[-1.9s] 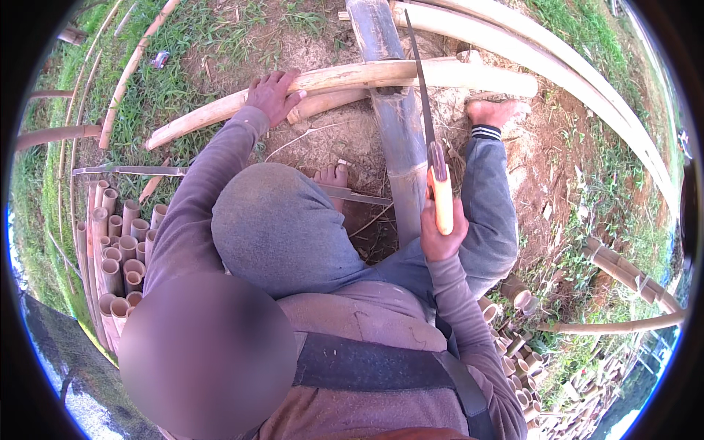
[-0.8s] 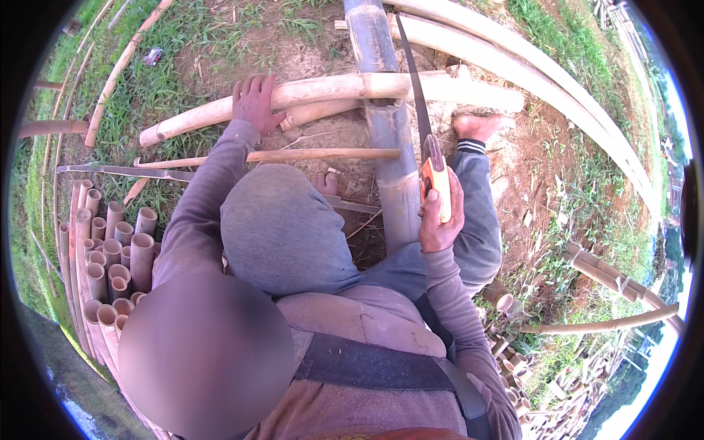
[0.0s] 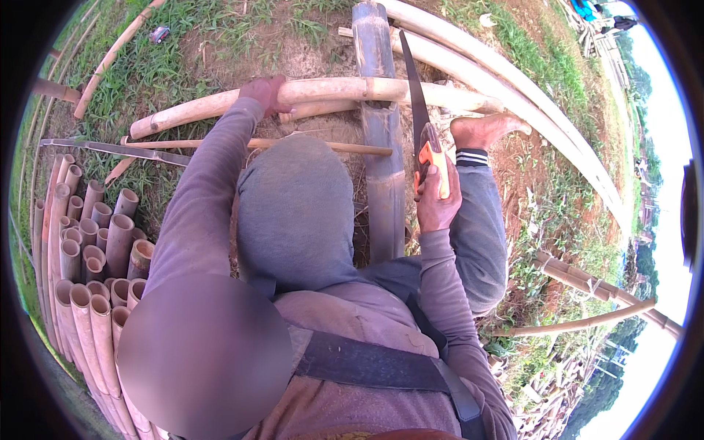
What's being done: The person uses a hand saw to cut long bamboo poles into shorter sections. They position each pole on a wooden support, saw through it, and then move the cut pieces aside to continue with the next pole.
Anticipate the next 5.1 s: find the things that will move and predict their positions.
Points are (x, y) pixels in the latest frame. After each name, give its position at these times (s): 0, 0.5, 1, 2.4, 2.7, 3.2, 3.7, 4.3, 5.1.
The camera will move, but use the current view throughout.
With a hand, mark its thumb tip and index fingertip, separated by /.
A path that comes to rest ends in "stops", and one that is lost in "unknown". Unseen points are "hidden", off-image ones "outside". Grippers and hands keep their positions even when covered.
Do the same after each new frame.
hand saw with orange handle: (424, 126) (430, 123) (435, 135) (434, 127) (424, 121) (423, 113) (418, 100) (433, 111) (435, 133)
long pale bamboo pole: (303, 91) (288, 73) (308, 45) (302, 49) (307, 92) (298, 92) (298, 95) (307, 92) (307, 97)
left hand: (293, 111)/(281, 78) (284, 90)/(282, 59) (293, 58)/(304, 30) (293, 63)/(301, 36) (276, 109)/(279, 80) (280, 111)/(281, 83) (285, 113)/(282, 86) (297, 110)/(290, 80) (295, 114)/(289, 86)
right hand: (432, 166)/(442, 153) (439, 163)/(443, 153) (448, 166)/(444, 157) (448, 155)/(446, 148) (429, 156)/(436, 144) (430, 155)/(441, 142) (426, 138)/(438, 125) (439, 150)/(449, 140) (446, 176)/(452, 163)

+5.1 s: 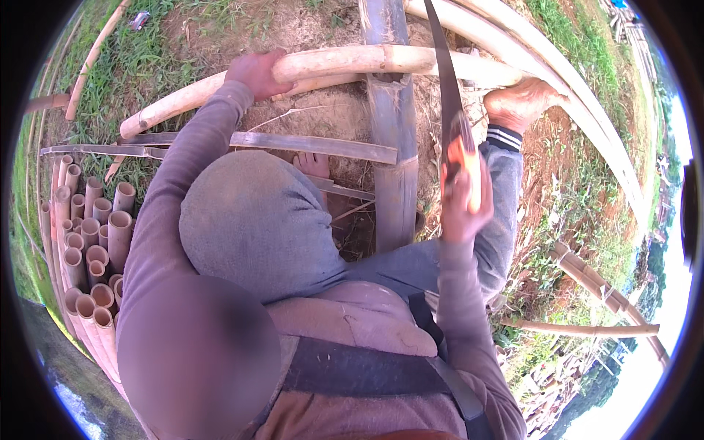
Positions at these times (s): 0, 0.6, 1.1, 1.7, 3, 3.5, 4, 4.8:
hand saw with orange handle: (453, 112) (453, 68) (450, 83) (450, 59) (451, 62) (458, 120) (457, 132) (454, 125)
right hand: (464, 168)/(473, 150) (462, 131)/(472, 118) (463, 144)/(472, 130) (460, 107)/(473, 96) (453, 110)/(464, 110) (466, 179)/(467, 184) (464, 188)/(465, 192) (458, 181)/(460, 184)

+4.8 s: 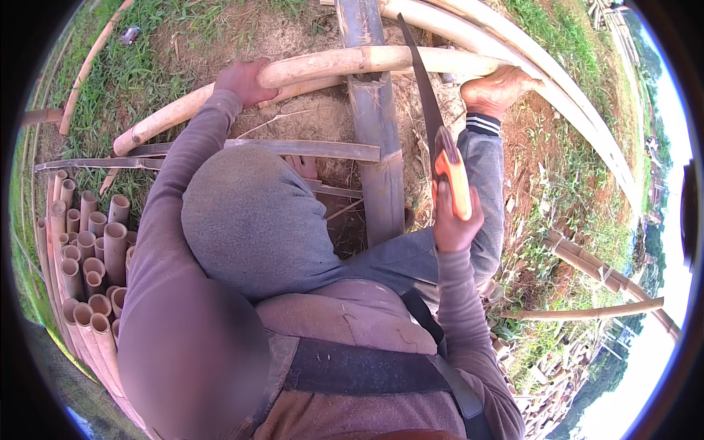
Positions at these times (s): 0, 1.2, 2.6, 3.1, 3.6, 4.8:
hand saw with orange handle: (437, 126) (440, 146) (441, 166) (441, 164) (450, 166) (437, 101)
right hand: (443, 179)/(446, 182) (445, 194)/(447, 197) (441, 217)/(444, 217) (441, 216)/(444, 217) (466, 222)/(469, 213) (453, 141)/(454, 144)

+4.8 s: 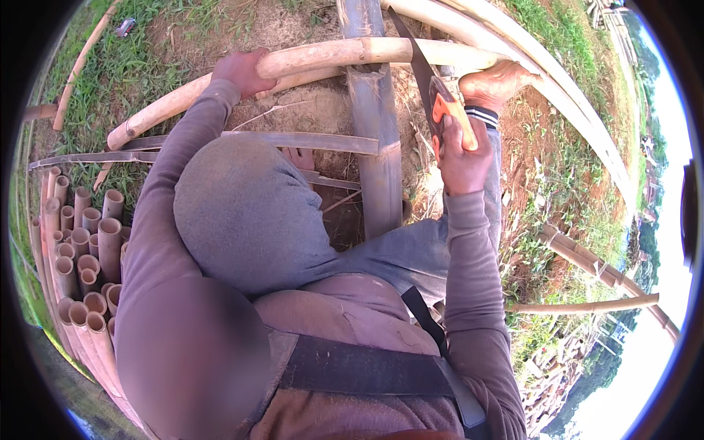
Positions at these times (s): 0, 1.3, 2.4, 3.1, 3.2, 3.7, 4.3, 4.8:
hand saw with orange handle: (432, 88) (436, 139) (426, 98) (429, 125) (428, 129) (425, 138) (435, 129) (438, 124)
left hand: (271, 80)/(264, 50) (269, 83)/(260, 53) (270, 83)/(262, 54) (268, 79)/(269, 48) (290, 76)/(293, 42) (317, 72)/(318, 44) (328, 70)/(327, 43) (329, 67)/(331, 42)
right hand: (449, 128)/(450, 131) (446, 185)/(452, 179) (428, 140)/(434, 138) (427, 181)/(445, 169) (423, 184)/(442, 171) (426, 198)/(440, 185) (439, 190)/(450, 178) (445, 184)/(455, 173)

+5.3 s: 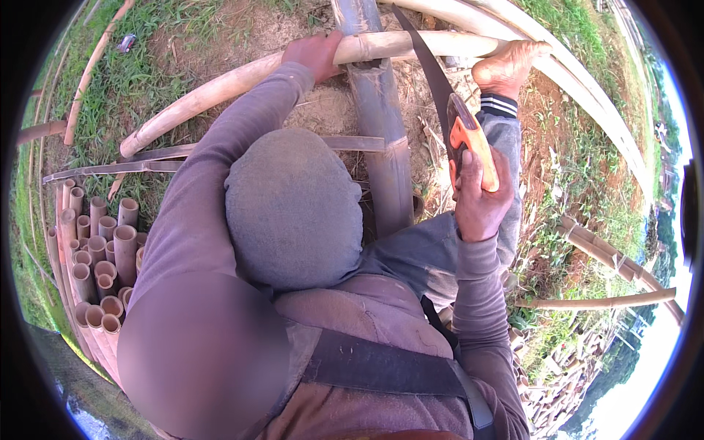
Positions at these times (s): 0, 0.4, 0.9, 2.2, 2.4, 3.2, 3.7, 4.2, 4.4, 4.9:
hand saw with orange handle: (448, 101) (418, 71) (429, 84) (419, 77) (428, 116) (421, 83) (417, 132) (413, 99) (422, 82) (515, 114)
long pale bamboo pole: (288, 60) (278, 66) (274, 55) (279, 66) (279, 64) (291, 62) (286, 60) (279, 58) (281, 57) (286, 62)
left hand: (338, 69)/(334, 42) (320, 66)/(321, 43) (322, 59)/(327, 38) (322, 62)/(324, 41) (322, 65)/(322, 44) (322, 67)/(321, 44) (316, 66)/(314, 42) (313, 70)/(313, 41) (312, 69)/(313, 39) (312, 73)/(312, 46)
right hand: (464, 153)/(472, 144) (432, 116)/(439, 111) (444, 141)/(451, 133) (434, 126)/(441, 124) (439, 161)/(446, 157) (424, 137)/(429, 139) (417, 173)/(424, 170) (415, 140)/(418, 144) (429, 118)/(432, 120) (509, 161)/(518, 153)

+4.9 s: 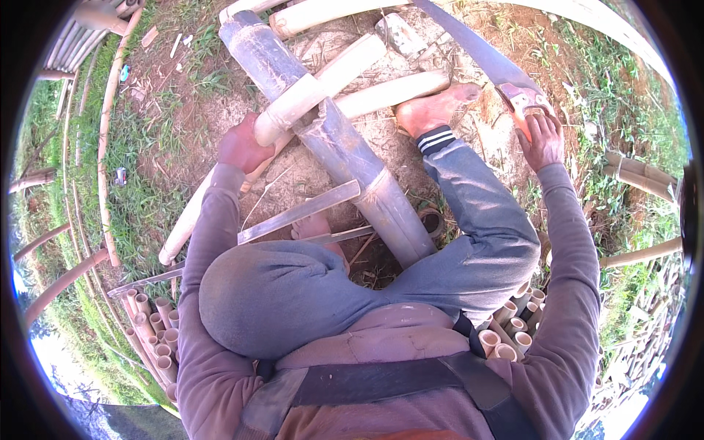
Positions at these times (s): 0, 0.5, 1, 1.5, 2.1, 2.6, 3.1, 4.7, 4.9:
hand saw with orange handle: (500, 71) (480, 84) stops
long pale bamboo pole: (244, 148) (241, 150) (247, 144) (264, 120) hidden (604, 390) outside hidden hidden
short bamboo offcut: (391, 93) (407, 81) (530, 146) hidden hidden hidden hidden hidden hidden
left hand: (272, 145)/(259, 118) (266, 150)/(254, 126) (265, 143)/(251, 113) (270, 138)/(255, 102) unknown
right hand: (516, 130)/(523, 116) (390, 109)/(383, 82) (436, 83)/(432, 93) unknown

